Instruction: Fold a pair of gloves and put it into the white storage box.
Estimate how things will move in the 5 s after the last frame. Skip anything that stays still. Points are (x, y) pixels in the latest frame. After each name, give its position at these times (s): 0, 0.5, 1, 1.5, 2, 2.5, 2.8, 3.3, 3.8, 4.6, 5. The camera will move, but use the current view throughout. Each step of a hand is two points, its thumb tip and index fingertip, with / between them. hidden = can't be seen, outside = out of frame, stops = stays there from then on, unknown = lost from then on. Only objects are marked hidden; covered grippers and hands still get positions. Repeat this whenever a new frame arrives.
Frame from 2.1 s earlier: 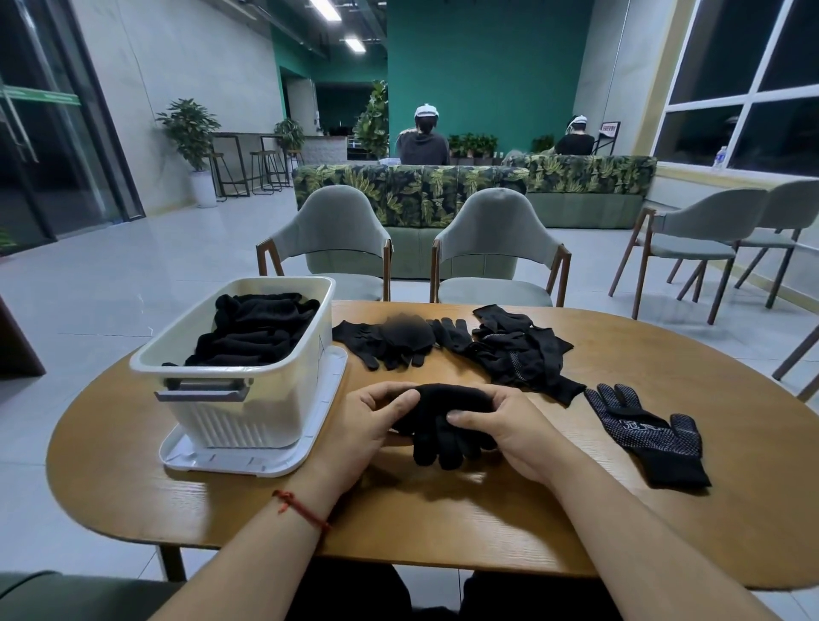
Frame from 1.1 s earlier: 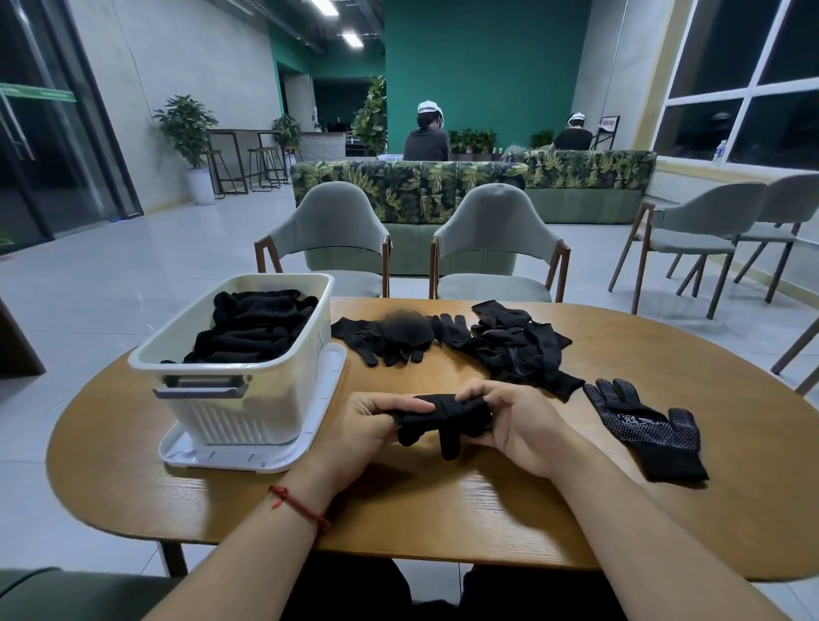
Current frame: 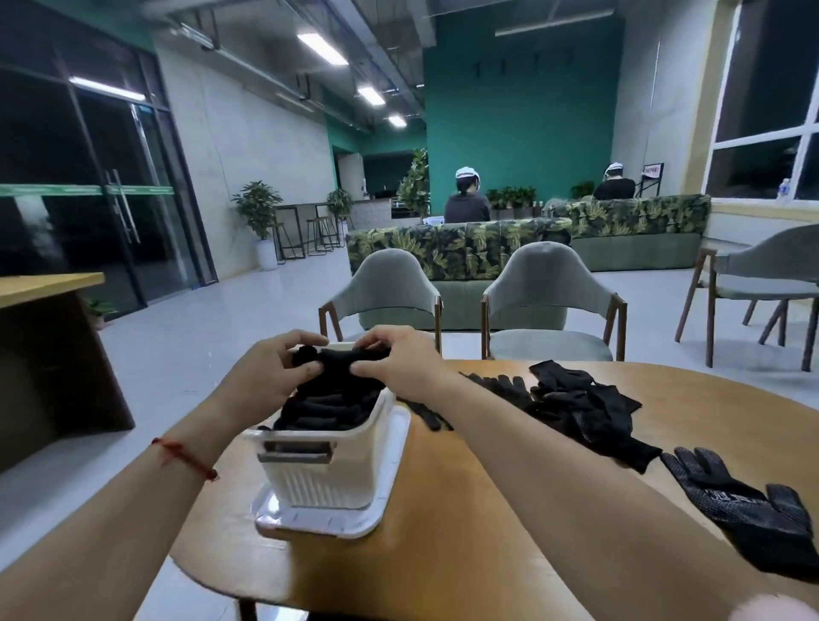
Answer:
folded pair of black gloves: (338, 365) (316, 376) (319, 374) (346, 368) hidden hidden hidden hidden hidden hidden hidden
black knit glove: (427, 414) (427, 414) (427, 414) (427, 414) (427, 414) (427, 414) (427, 414) (474, 449) (493, 484) (516, 498) (512, 506)
black knit glove: (512, 391) (512, 391) (512, 391) (512, 391) (512, 391) (512, 391) (512, 391) (512, 391) (527, 415) (555, 423) (550, 425)
left hand: (318, 366)/(328, 347) (299, 380)/(313, 376) (304, 377)/(310, 366) (349, 343)/(360, 333) (445, 406)/(451, 402) (474, 452)/(478, 448) (461, 445)/(457, 434) (472, 467)/(488, 457) (470, 475)/(489, 470) (527, 505)/(515, 469) (518, 464)/(514, 458)
right hand: (355, 366)/(356, 351) (333, 383)/(334, 376) (329, 384)/(342, 374) (391, 348)/(400, 334) (479, 414)/(463, 406) (486, 427)/(486, 414) (509, 428)/(504, 419) (524, 427)/(525, 418) (538, 431)/(533, 418) (567, 420)/(563, 407) (552, 427)/(557, 406)

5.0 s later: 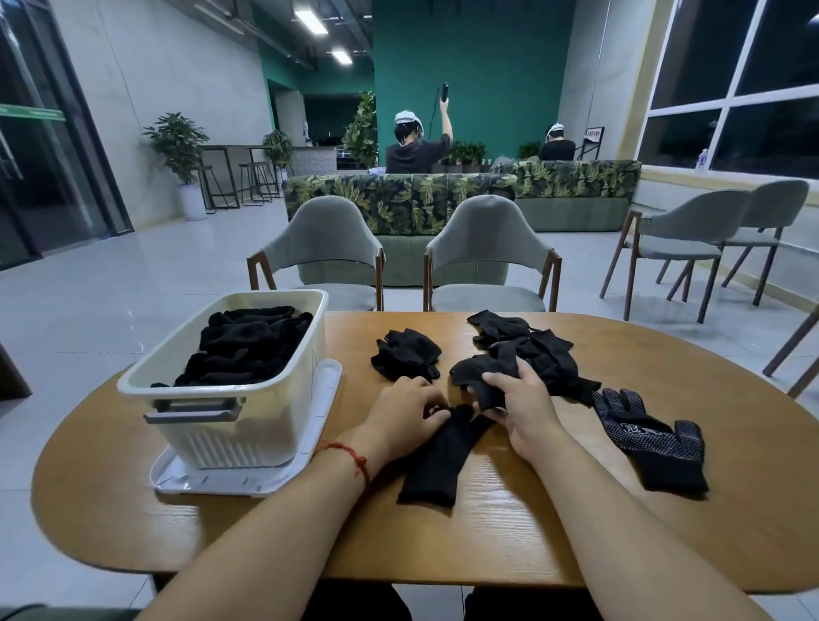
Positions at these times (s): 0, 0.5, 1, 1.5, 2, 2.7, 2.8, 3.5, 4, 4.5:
black knit glove: (485, 374) (488, 369) (481, 371) (471, 371) (437, 427) (437, 429) (437, 431) (438, 434) (442, 445) (441, 442)
left hand: (450, 412)/(447, 407) (430, 408)/(432, 368) (427, 402)/(440, 397) (433, 462)/(425, 422) (432, 458)/(418, 423) (435, 460)/(422, 423) (428, 459)/(401, 393) (429, 476)/(432, 452) (432, 481)/(431, 460) (413, 463)/(422, 445)
right hand: (485, 375)/(492, 354) (472, 393)/(503, 357) (494, 373)/(506, 352) (471, 395)/(455, 369) (457, 446)/(419, 418) (445, 466)/(419, 438) (433, 465)/(419, 438) (439, 452)/(422, 420) (428, 421)/(416, 392) (473, 425)/(467, 426)

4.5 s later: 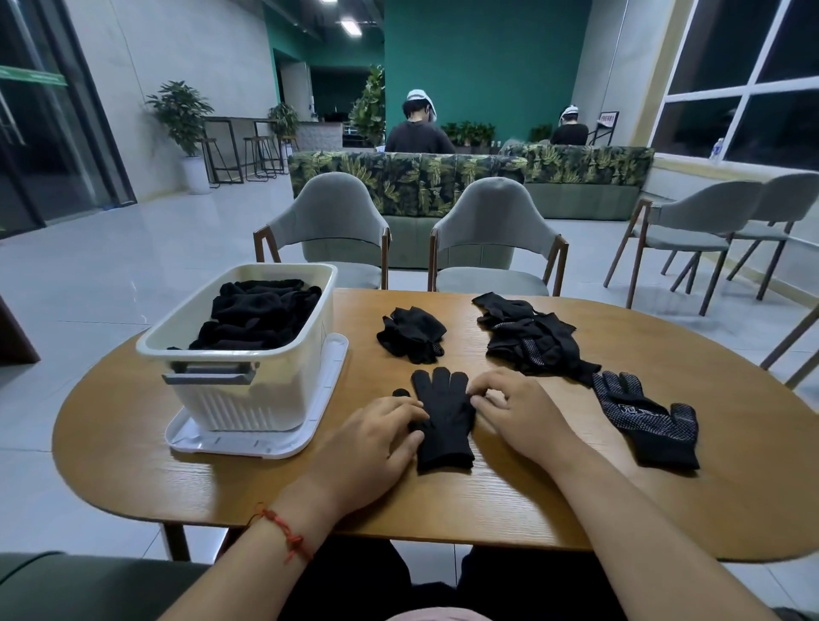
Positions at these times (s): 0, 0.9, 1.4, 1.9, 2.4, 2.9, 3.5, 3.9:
black knit glove: (442, 424) (444, 423) (440, 424) (443, 411) (446, 411) (444, 405) (444, 409) (442, 414)
left hand: (418, 432)/(427, 416) (399, 427)/(437, 419) (433, 451)/(453, 425) (437, 420)/(437, 421) (438, 422)/(438, 395) (430, 399)/(425, 390) (421, 408)/(433, 400) (429, 401)/(435, 394)
right hand: (476, 399)/(470, 400) (451, 465)/(457, 454) (460, 445)/(465, 441) (456, 433)/(459, 401) (465, 412)/(454, 403) (462, 389)/(467, 381) (469, 394)/(444, 397) (445, 414)/(447, 408)

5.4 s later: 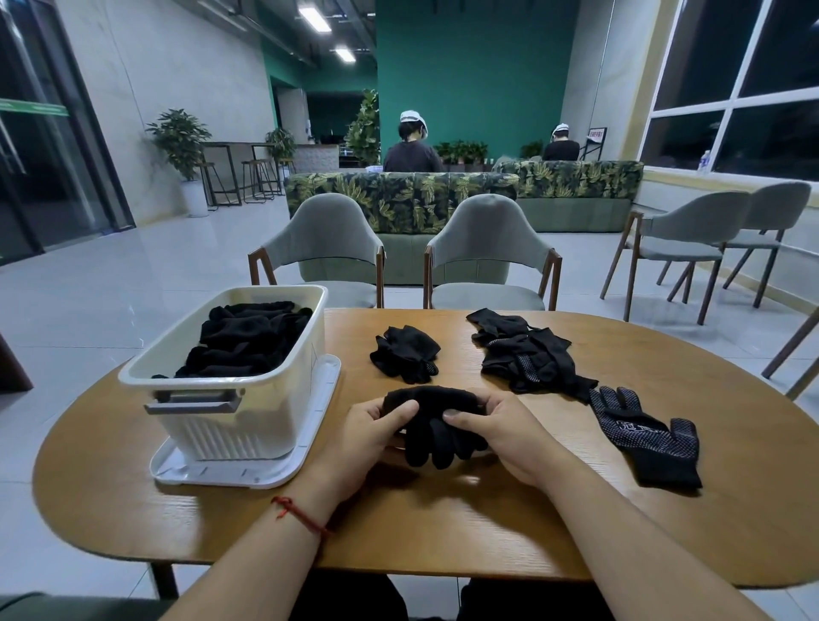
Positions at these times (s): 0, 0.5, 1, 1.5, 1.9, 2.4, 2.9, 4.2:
black knit glove: (435, 423) (434, 417) (438, 424) (438, 435) (430, 408) (325, 333) (223, 324) hidden
black knit glove: (435, 420) (434, 414) (439, 421) (438, 432) (433, 407) (328, 332) (225, 322) hidden
left hand: (416, 401)/(426, 403) (418, 414)/(424, 398) (406, 434)/(427, 410) (392, 439)/(426, 429) (384, 379)/(413, 393) (311, 321)/(317, 324) (209, 334)/(213, 327) (282, 310)/(305, 284)
right hand: (448, 413)/(440, 401) (455, 413)/(445, 394) (466, 415)/(449, 403) (450, 415)/(456, 418) (441, 414)/(447, 388) (345, 334)/(341, 315) (239, 334)/(239, 321) (341, 294)/(330, 285)

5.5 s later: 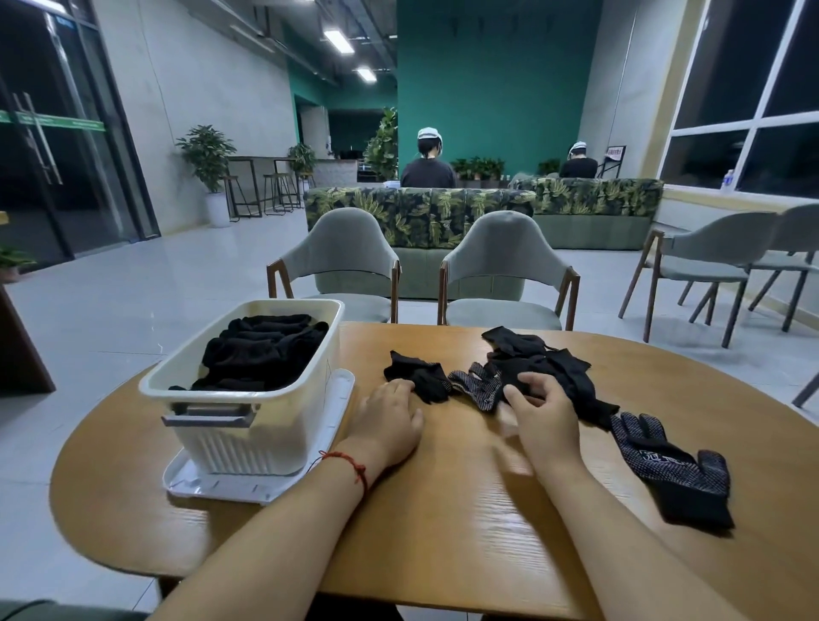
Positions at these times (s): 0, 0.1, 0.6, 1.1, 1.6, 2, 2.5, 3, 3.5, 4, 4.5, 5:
black glove with grip dots: (486, 387) (491, 395) (485, 408) (448, 425) (460, 460) (465, 452) (466, 450) (461, 459) (453, 453) (446, 464) stops
black glove with grip dots: (420, 376) (420, 376) (422, 376) (410, 315) (435, 392) (437, 384) (477, 370) (461, 357) (446, 347) (441, 432) (444, 438) (442, 439)
left hand: (419, 407)/(413, 381) (422, 397)/(412, 371) (398, 364)/(414, 351) (421, 350)/(438, 314) (448, 441)/(457, 420) (448, 440)/(458, 384) (450, 448)/(444, 418) (492, 438)/(469, 403) (441, 432)/(431, 420) (428, 445)/(422, 414) stops
right hand: (508, 388)/(517, 377) (511, 392)/(527, 388) (510, 404)/(502, 396) (462, 450)/(450, 424) (474, 439)/(467, 441) (478, 418)/(473, 420) (497, 341)/(483, 342) (462, 322)/(451, 330) (455, 317)/(444, 324) (452, 456)/(439, 444) (455, 457)/(440, 446) (448, 471)/(444, 447)

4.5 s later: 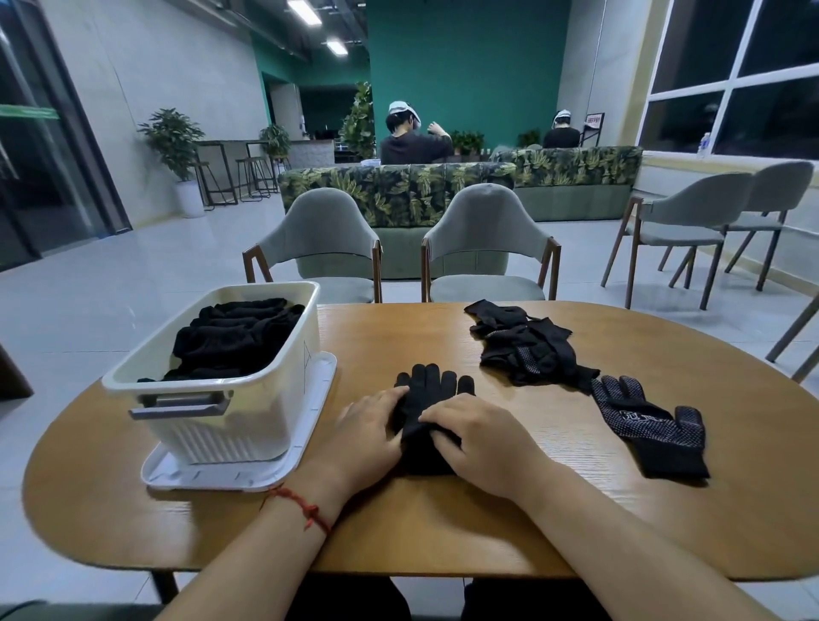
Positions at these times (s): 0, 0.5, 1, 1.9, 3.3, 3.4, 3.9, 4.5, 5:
black glove with grip dots: (426, 438) (424, 436) (425, 434) (427, 430) (425, 430) (426, 429) (430, 429) (422, 428) (409, 432)
black glove with grip dots: (427, 412) (426, 414) (426, 415) (427, 421) (425, 418) (426, 420) (431, 422) (424, 423) (412, 427)
left hand: (411, 423)/(408, 385) (408, 418)/(406, 387) (411, 420)/(405, 393) (392, 431)/(397, 422) (405, 462)/(434, 432) (419, 466)/(433, 436) (417, 431)/(429, 417) (412, 424)/(398, 388) (374, 428)/(394, 413)
right hand: (438, 430)/(423, 420) (432, 444)/(427, 421) (444, 436)/(424, 425) (457, 426)/(456, 424) (445, 453)/(448, 449) (446, 450)/(449, 446) (449, 441)/(444, 439) (444, 423)/(447, 400) (445, 422)/(415, 418)

